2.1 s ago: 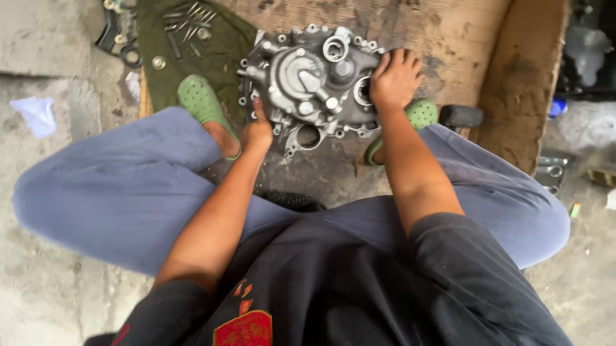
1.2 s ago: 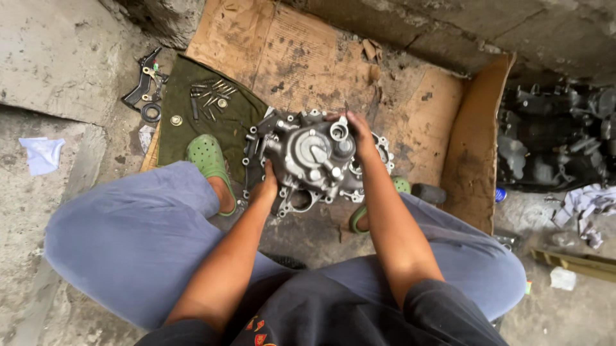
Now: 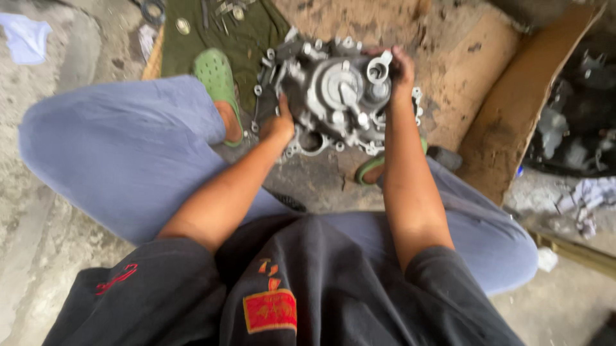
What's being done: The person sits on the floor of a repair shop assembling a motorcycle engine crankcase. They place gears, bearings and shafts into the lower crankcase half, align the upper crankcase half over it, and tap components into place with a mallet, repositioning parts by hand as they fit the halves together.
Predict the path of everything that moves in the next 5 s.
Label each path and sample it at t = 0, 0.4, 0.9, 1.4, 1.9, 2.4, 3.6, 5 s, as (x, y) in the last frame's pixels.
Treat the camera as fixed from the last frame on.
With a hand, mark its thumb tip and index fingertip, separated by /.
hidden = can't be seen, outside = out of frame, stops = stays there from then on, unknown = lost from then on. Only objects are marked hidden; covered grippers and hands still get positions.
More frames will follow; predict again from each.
silver domed upper crankcase half: (345, 91) (343, 95) (343, 90) (346, 91) (349, 101) (342, 103) (340, 83) (406, 9)
left hand: (283, 96)/(280, 128) (280, 95)/(278, 125) (279, 91)/(278, 123) (290, 98)/(290, 130) (295, 110)/(297, 139) (292, 120)/(297, 147) (248, 95)/(246, 122) (291, 65)/(281, 91)
right hand: (400, 48)/(372, 54) (395, 51)/(370, 55) (395, 56)/(371, 52) (396, 54)/(376, 51) (402, 70)/(382, 68) (408, 76)/(381, 78) (327, 103)/(352, 69) outside

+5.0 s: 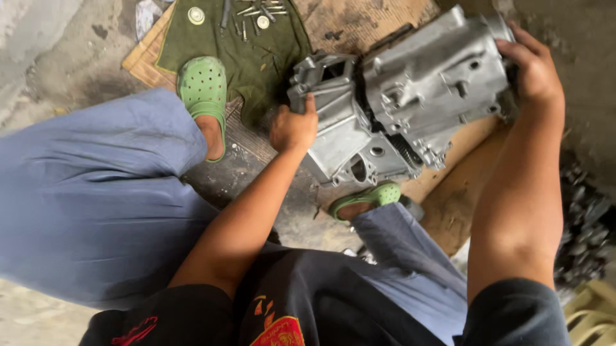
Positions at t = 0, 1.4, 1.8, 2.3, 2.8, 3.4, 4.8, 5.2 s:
silver domed upper crankcase half: (433, 82) (481, 67) (481, 66) (458, 77) (431, 85) (426, 91) (461, 79) (451, 97)
left hand: (313, 96)/(290, 113) (340, 99)/(321, 87) (345, 99)/(330, 86) (327, 103)/(320, 91) (313, 103)/(310, 94) (305, 96)/(305, 91) (317, 96)/(293, 94) (316, 91)/(305, 111)
right hand: (505, 43)/(507, 21) (537, 10)/(517, 20) (531, 4)/(513, 19) (521, 19)/(508, 29) (500, 50)/(492, 60) (503, 56)/(493, 63) (527, 25)/(515, 40) (551, 55)/(536, 67)

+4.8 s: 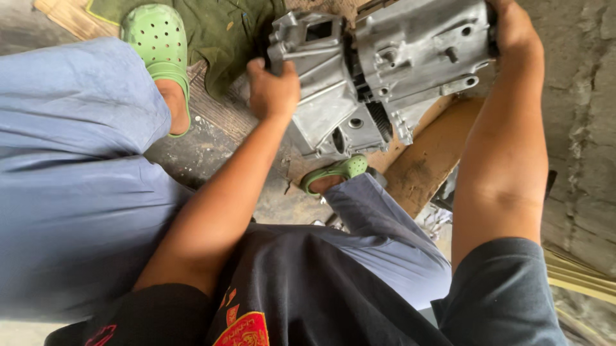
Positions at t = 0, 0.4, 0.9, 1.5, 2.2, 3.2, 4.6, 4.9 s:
silver domed upper crankcase half: (424, 53) (414, 71) (454, 41) (432, 62) (389, 70) (348, 107) (343, 113) (323, 94)
left hand: (287, 61)/(259, 58) (286, 55)/(272, 77) (332, 56)/(313, 75) (295, 61)/(280, 75) (330, 69)/(299, 75) (263, 106)/(253, 115) (249, 94)/(233, 94) (256, 99)/(237, 101)
right hand: (486, 3)/(473, 17) (503, 35)/(488, 46) outside/(490, 6) (503, 3)/(487, 23) unknown

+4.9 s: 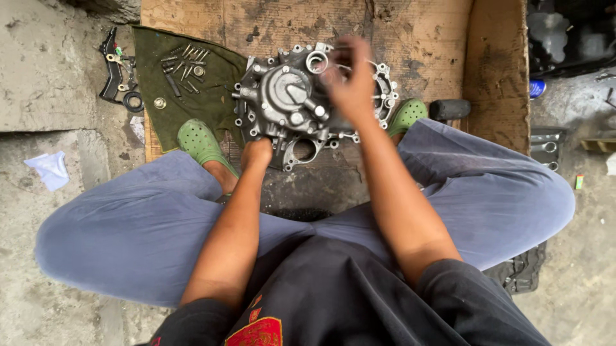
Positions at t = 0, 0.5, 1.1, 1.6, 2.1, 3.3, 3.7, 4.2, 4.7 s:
silver domed upper crankcase half: (308, 94) (309, 95) (302, 95) (303, 93) (314, 99) (317, 114) (316, 114) (314, 109) (315, 97)
left hand: (264, 138)/(261, 149) (264, 139)/(262, 149) (255, 134)/(250, 142) (256, 136)/(251, 146) (264, 145)/(259, 154) (267, 154)/(262, 166) (267, 156)/(261, 168) (270, 159)/(267, 167) (224, 80)/(237, 78)
right hand: (323, 67)/(341, 43) (375, 73)/(392, 67) (371, 79)/(387, 74) (372, 80)/(387, 76) (374, 81)/(389, 76) (377, 92)/(389, 87) (377, 92)/(390, 89) (377, 87)/(389, 82) (377, 79)/(390, 75)

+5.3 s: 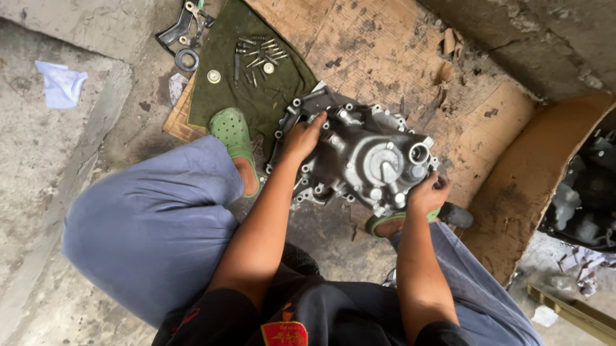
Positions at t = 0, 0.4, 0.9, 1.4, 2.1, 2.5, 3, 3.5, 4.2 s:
silver domed upper crankcase half: (373, 161) (368, 169) (368, 173) (365, 175) (361, 175) (357, 175) (359, 169) (350, 163) (346, 166)
left hand: (325, 109)/(314, 132) (328, 111)/(314, 131) (321, 120)/(312, 139) (320, 119)/(311, 140) (320, 115)/(318, 122) (313, 117)/(313, 124) (317, 113)/(313, 120) (311, 109)/(321, 118) (313, 104)/(318, 114)
right hand: (436, 170)/(439, 177) (432, 170)/(435, 179) (433, 170)/(433, 179) (434, 173)/(434, 181) (431, 172)/(430, 177) (427, 175)/(423, 179) (426, 175)/(424, 180) (424, 167)/(423, 172) (420, 166)/(420, 172)

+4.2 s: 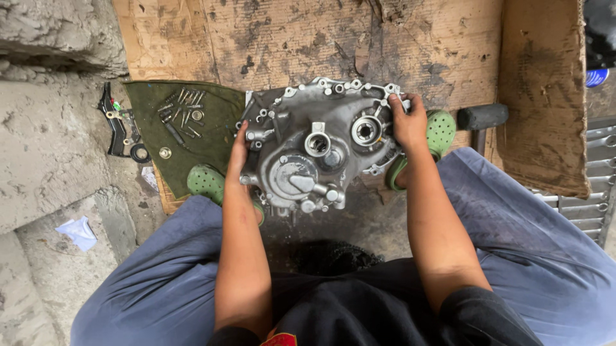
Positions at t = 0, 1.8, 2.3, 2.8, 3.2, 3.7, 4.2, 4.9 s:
silver domed upper crankcase half: (318, 149) (208, 112) (210, 110) (262, 124) (318, 108) (375, 80) (412, 38) (443, 9)
left hand: (246, 121)/(262, 122) (137, 120)/(166, 109) (141, 118)/(170, 108) (142, 105)/(169, 96) (211, 90)/(226, 86) (292, 51)/(293, 54) outside outside

